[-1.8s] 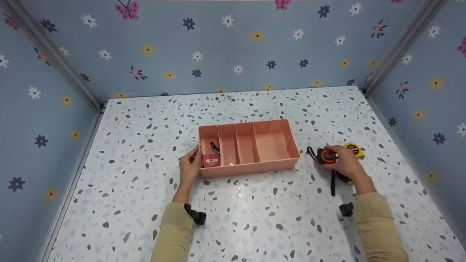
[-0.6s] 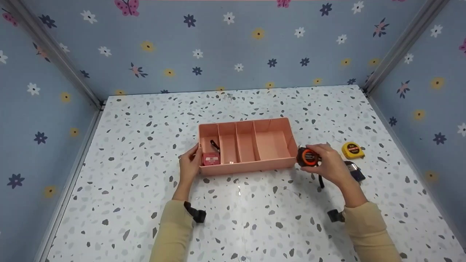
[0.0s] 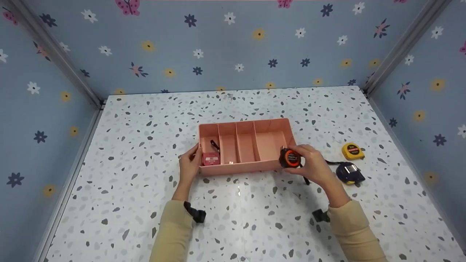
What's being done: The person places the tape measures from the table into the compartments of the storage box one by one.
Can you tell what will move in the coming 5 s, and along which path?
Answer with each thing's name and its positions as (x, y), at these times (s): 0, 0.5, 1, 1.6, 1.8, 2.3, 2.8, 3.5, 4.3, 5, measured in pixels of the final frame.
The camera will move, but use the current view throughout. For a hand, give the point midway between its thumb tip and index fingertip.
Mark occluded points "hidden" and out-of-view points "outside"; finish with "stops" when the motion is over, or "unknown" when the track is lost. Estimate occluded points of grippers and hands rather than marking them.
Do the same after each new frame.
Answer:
orange and black tape measure: (291, 158) (280, 158) (270, 157) (258, 155) (254, 155) (245, 153) (237, 150) (232, 148) stops
right hand: (281, 155) (271, 155) (260, 154) (249, 153) (246, 152) (235, 150) (227, 147) (222, 146) (221, 147) (221, 150)

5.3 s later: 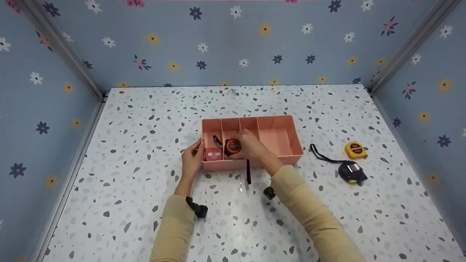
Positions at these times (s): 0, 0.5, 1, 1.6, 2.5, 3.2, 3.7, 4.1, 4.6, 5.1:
right hand: (224, 146) (223, 147) (223, 148) (224, 149) (222, 150) (221, 150) (225, 146) (229, 144) (240, 144) (250, 146)

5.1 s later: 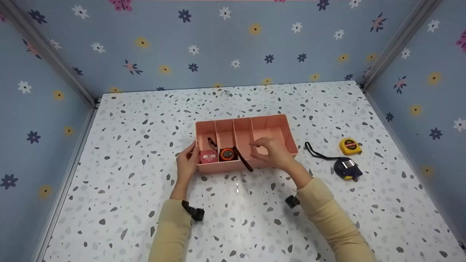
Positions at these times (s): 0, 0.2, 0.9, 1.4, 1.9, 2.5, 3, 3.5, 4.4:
right hand: (245, 146) (251, 145) (273, 142) (291, 140) (305, 136) (319, 134) (330, 131) (340, 130) (346, 137)

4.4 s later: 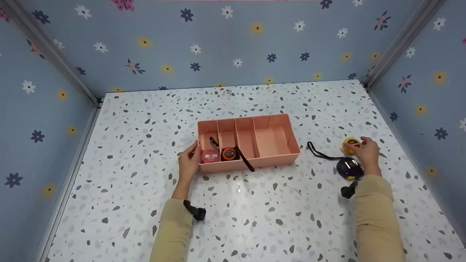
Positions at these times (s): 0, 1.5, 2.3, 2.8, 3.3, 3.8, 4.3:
yellow tape measure: (352, 146) (353, 145) (350, 140) (345, 137) (339, 136) (331, 136) (321, 139)
right hand: (349, 136) (349, 140) (345, 134) (339, 132) (333, 132) (324, 133) (314, 135)

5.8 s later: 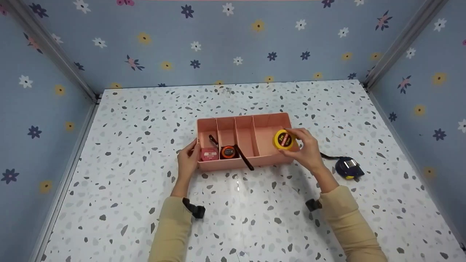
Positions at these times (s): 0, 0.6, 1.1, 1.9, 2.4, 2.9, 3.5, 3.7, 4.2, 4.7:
yellow tape measure: (284, 140) (271, 140) (262, 139) (251, 140) (248, 142) (247, 143) stops
right hand: (278, 136) (265, 136) (256, 136) (245, 137) (242, 139) (240, 141) stops

